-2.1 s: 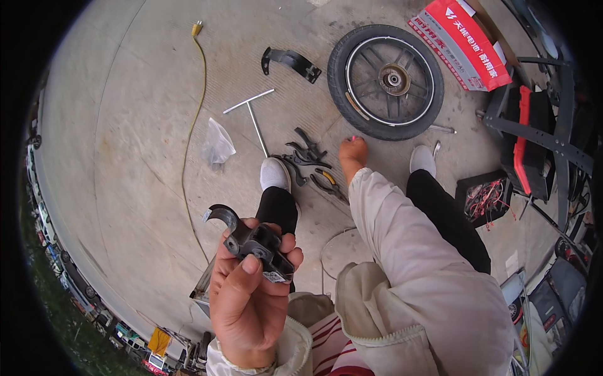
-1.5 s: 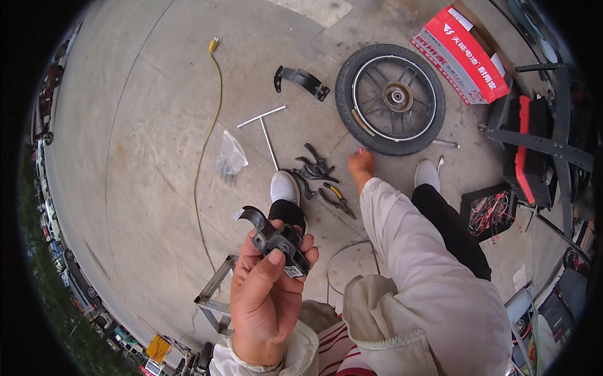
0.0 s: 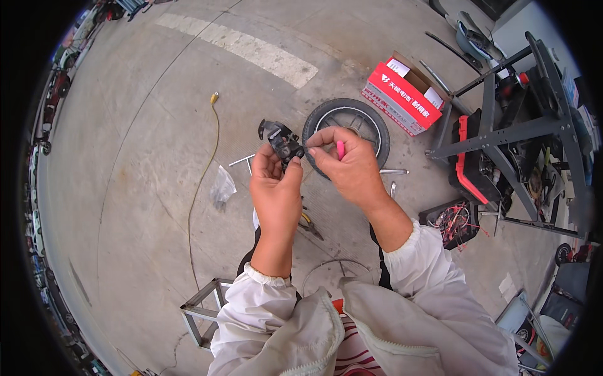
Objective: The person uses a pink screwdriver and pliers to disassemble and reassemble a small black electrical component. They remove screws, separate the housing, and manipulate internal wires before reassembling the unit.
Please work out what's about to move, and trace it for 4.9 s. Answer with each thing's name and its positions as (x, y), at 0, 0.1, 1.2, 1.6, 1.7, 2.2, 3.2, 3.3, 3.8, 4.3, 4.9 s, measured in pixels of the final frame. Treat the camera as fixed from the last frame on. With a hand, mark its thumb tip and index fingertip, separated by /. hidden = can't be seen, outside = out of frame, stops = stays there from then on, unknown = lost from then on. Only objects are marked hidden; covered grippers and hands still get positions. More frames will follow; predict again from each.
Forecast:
black brake lever bracket with QR label: (286, 148) (288, 146) (281, 150) (281, 150) (279, 150) (280, 151) (280, 153) (280, 153) (273, 155) (247, 145) (241, 145)
pink screwdriver: (340, 149) (341, 147) (321, 157) (323, 160) (324, 161) (327, 164) (321, 164) (322, 164) (319, 168) (291, 168) (275, 182)
left hand: (296, 156)/(283, 141) (297, 155)/(286, 140) (294, 159)/(281, 147) (292, 159)/(284, 147) (291, 158)/(285, 147) (288, 157)/(285, 145) (290, 157)/(282, 148) (289, 157)/(281, 148) (283, 154)/(277, 148) (233, 148)/(246, 132) (222, 152)/(240, 130)
right hand: (314, 154)/(312, 145) (315, 151)/(313, 143) (307, 153)/(306, 145) (306, 157)/(307, 142) (307, 157)/(307, 141) (309, 158)/(306, 136) (305, 155)/(308, 147) (305, 155)/(308, 147) (303, 159)/(302, 149) (294, 176)/(295, 179) (283, 190)/(287, 190)

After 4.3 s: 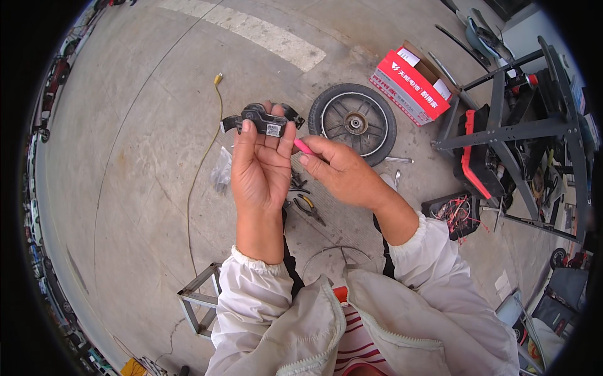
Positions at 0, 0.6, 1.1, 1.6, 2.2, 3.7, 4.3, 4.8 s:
black brake lever bracket with QR label: (258, 121) (253, 122) (238, 132) (207, 150) (221, 168) (267, 114) (276, 116) (279, 116)
pink screwdriver: (304, 148) (287, 162) (280, 177) (257, 188) (253, 201) (296, 156) (309, 159) (311, 161)
yellow and black pliers: (310, 209) (310, 209) (310, 209) (310, 209) (299, 203) (354, 209) (371, 193) (388, 196)
left hand: (244, 124)/(258, 108) (231, 128)/(252, 105) (215, 137)/(235, 118) (189, 156)/(204, 134) (207, 167)/(217, 149) (262, 113)/(265, 111) (281, 116)/(276, 114) (286, 118)/(280, 112)
right hand: (306, 157)/(307, 160) (295, 171)/(298, 171) (292, 149)/(295, 164) (320, 207)/(326, 204) (309, 215)/(313, 202) (339, 182)/(330, 203) (348, 199)/(321, 196) (355, 198)/(324, 196)

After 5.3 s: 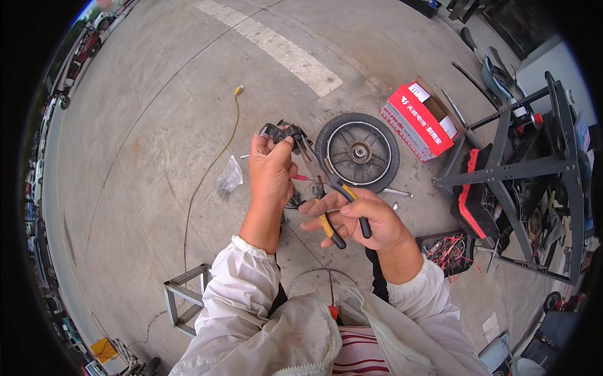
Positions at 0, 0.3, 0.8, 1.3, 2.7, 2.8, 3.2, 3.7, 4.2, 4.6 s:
yellow and black pliers: (329, 193) (335, 192) (338, 194) (335, 193) (334, 194) (335, 194) (338, 193) (335, 192) (362, 163) (344, 208)
left hand: (289, 138)/(282, 129) (291, 138)/(284, 127) (294, 138)/(286, 126) (293, 137)/(285, 126) (291, 135)/(285, 126) (291, 135)/(285, 127) (292, 138)/(284, 127) (291, 134)/(284, 126) (282, 128)/(290, 134) (276, 130)/(276, 139)
right hand: (347, 206)/(316, 204) (350, 195)/(323, 204) (351, 188)/(340, 214) (348, 185)/(346, 214) (352, 190)/(328, 213) (352, 189)/(331, 213) (355, 181)/(353, 214) (351, 181)/(350, 213) (354, 172)/(350, 187) (346, 218)/(357, 216)

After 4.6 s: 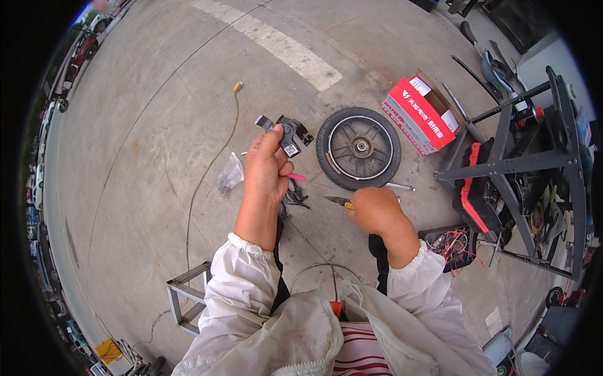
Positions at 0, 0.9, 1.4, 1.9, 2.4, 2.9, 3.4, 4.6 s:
black brake lever bracket with QR label: (282, 134) (291, 132) (298, 133) (298, 133) (298, 133) (300, 132) (300, 134) (305, 135)
pink screwdriver: (300, 178) (366, 167) (356, 176) (358, 175) (363, 176) (366, 177) (343, 184) (342, 185)
yellow and black pliers: (346, 203) (331, 188) stops
left hand: (276, 125)/(276, 135) (289, 128)/(292, 126) (307, 136)/(302, 127) (308, 137)/(303, 127) (310, 140)/(300, 126) (313, 141)/(302, 126) (313, 139)/(301, 128) (302, 133)/(307, 124)
right hand: (349, 213)/(360, 211) (349, 154)/(345, 146) (341, 166)/(336, 155) (342, 164)/(337, 155) (345, 161)/(337, 156) (349, 159)/(335, 159) (332, 172)/(328, 161) (329, 173)/(325, 158)

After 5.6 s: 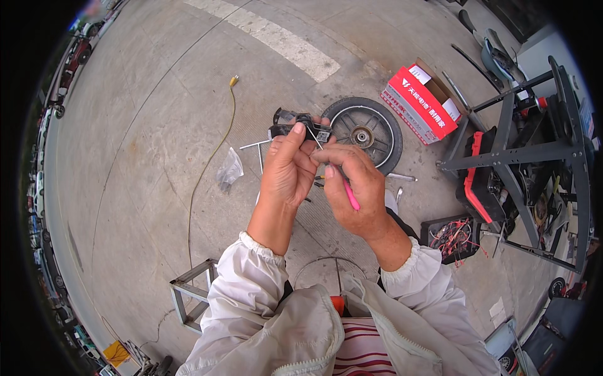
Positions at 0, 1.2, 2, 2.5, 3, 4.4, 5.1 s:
black brake lever bracket with QR label: (303, 130) (299, 131) (301, 131) (306, 133) (302, 131) (306, 133) (291, 130)
pink screwdriver: (344, 181) (329, 182) (351, 181) (388, 155) (328, 177) (380, 160) (372, 163)
left hand: (298, 123)/(315, 123) (303, 126)/(297, 123) (303, 127)/(299, 122) (313, 134)/(309, 125) (304, 127)/(302, 121) (306, 129)/(314, 123) (303, 130)/(298, 119)
right hand: (330, 169)/(324, 157) (313, 176)/(311, 149) (330, 161)/(322, 152) (374, 139)/(351, 140) (316, 169)/(319, 153) (355, 140)/(340, 139) (343, 148)/(333, 146)

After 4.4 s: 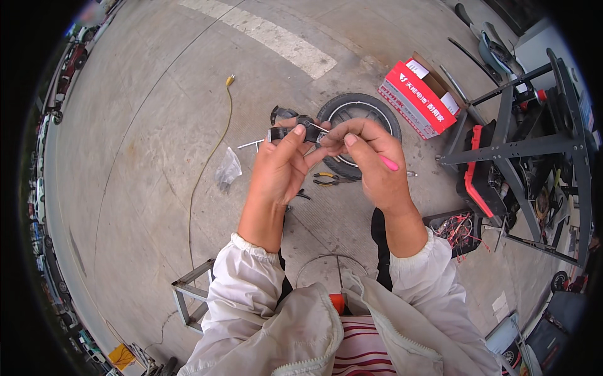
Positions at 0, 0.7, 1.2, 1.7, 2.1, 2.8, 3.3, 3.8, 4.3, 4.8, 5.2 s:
black brake lever bracket with QR label: (301, 131) (285, 128) (288, 129) (291, 128) (291, 128) (290, 127) stops
pink screwdriver: (377, 156) (369, 160) (330, 178) (322, 184) (333, 179) (337, 180) (318, 190) (315, 188) (331, 178) (317, 194) (306, 193)
left hand: (300, 127)/(309, 121) (298, 129)/(292, 117) (296, 124)/(290, 118) (287, 124)/(297, 119) (287, 126)/(292, 117) (295, 125)/(290, 116) (283, 123)/(293, 116) (279, 122)/(293, 116) (279, 123)/(293, 114) (283, 123)/(292, 116) (277, 123)/(289, 119)
right hand: (350, 137)/(334, 136) (338, 145)/(328, 143) (315, 164)/(311, 149) (306, 168)/(300, 153) (315, 163)/(305, 152) (318, 164)/(313, 153) (303, 171)/(298, 153) (297, 171)/(291, 155) (310, 163)/(300, 152) (301, 169)/(295, 150) (295, 171)/(290, 146)

